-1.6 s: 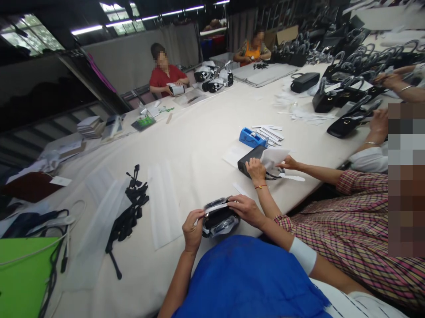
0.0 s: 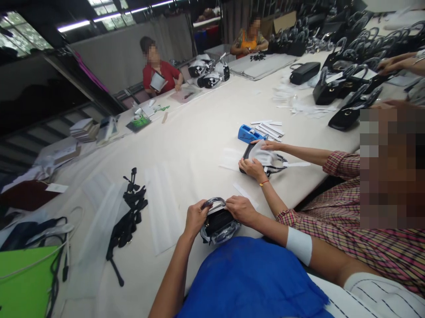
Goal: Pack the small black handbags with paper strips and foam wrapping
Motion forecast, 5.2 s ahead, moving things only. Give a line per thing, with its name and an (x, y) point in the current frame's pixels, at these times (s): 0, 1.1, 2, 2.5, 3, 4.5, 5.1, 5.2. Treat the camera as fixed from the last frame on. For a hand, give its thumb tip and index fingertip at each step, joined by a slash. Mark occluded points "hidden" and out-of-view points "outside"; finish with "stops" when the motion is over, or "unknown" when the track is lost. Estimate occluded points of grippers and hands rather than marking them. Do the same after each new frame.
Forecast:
white paper strip: (216, 209) (206, 206) (203, 207) (210, 207) (214, 206) (213, 204) hidden hidden
left hand: (195, 206)/(198, 206) (189, 207)/(189, 206) (183, 211)/(184, 209) (184, 217)/(186, 216) (189, 216)/(189, 215) (194, 209)/(193, 206) (197, 210)/(198, 212) (197, 209)/(198, 211)
right hand: (210, 208)/(213, 210) (199, 214)/(194, 214) (193, 211)/(194, 213) (207, 206)/(207, 208) (211, 201)/(212, 206) (202, 206)/(204, 199) (205, 207)/(201, 209) (205, 206)/(200, 208)

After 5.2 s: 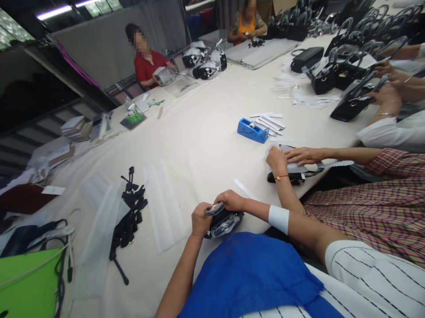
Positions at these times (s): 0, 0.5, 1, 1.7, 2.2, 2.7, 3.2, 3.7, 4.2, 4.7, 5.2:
white paper strip: hidden hidden (210, 202) (217, 208) (217, 205) (215, 202) (215, 205) hidden hidden hidden hidden
left hand: (198, 208)/(199, 210) (192, 210)/(196, 206) (184, 215)/(183, 210) (188, 216)/(187, 211) (190, 211)/(192, 209) (188, 207)/(190, 209) (193, 209)/(191, 211) (199, 209)/(198, 206) (198, 209)/(198, 206) stops
right hand: (206, 205)/(201, 207) (211, 204)/(202, 205) (207, 202)/(206, 199) (217, 202)/(213, 195) (214, 200)/(213, 201) (215, 196)/(215, 198) (209, 202)/(212, 199) (207, 207)/(206, 203) (206, 205)/(202, 204) (206, 202)/(204, 202) (210, 202)/(204, 203)

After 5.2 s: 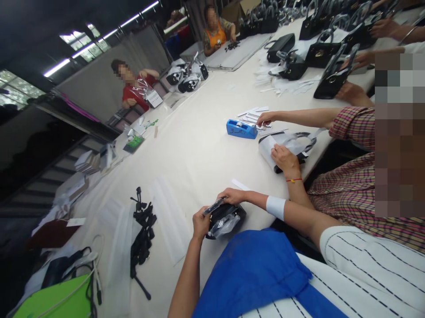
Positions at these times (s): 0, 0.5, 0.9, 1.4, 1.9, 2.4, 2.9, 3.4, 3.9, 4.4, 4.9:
small black handbag with wrapped handles: (225, 219) (226, 221) (226, 222) (220, 216) (215, 211) (216, 209) (208, 207) (213, 205) stops
white paper strip: hidden hidden hidden hidden (203, 205) (204, 205) (196, 201) (203, 201) (203, 204) (203, 201) (203, 197)
white paper strip: (243, 186) (243, 186) (243, 186) (246, 188) (244, 185) (246, 189) (252, 203) (244, 205) (237, 199) (225, 188) (234, 202)
right hand: (207, 204)/(203, 206) (204, 207)/(205, 204) (207, 206)/(205, 206) (236, 189)/(234, 187) (235, 193)/(237, 189) (236, 198)/(234, 196) (240, 212)/(243, 215) (231, 216)/(233, 218) (224, 209)/(227, 213) (211, 198)/(214, 201) (219, 210)/(219, 210)

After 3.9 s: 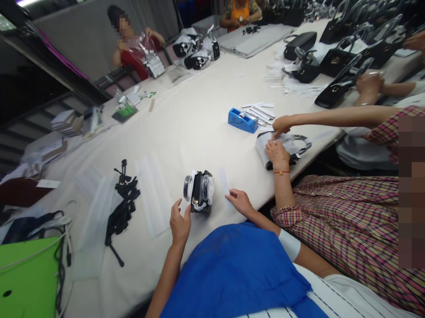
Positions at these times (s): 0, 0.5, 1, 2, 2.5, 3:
small black handbag with wrapped handles: (201, 192) (200, 191) (201, 191) (200, 195) (207, 201) (211, 201)
white paper strip: (191, 187) (191, 185) (192, 181) (191, 193) (207, 209) (214, 205)
white paper strip: (226, 187) (216, 176) (221, 191) (174, 165) (175, 185) (196, 203)
left hand: (173, 206)/(166, 199) (195, 190)/(185, 179) (191, 189)/(184, 180) (150, 175)/(152, 172) (143, 199)/(145, 194) (162, 212)/(166, 208)
right hand: (210, 195)/(213, 200) (200, 183)/(203, 186) (206, 195)/(205, 196) (186, 194)/(189, 178) (183, 189)/(176, 185) (181, 193)/(177, 189)

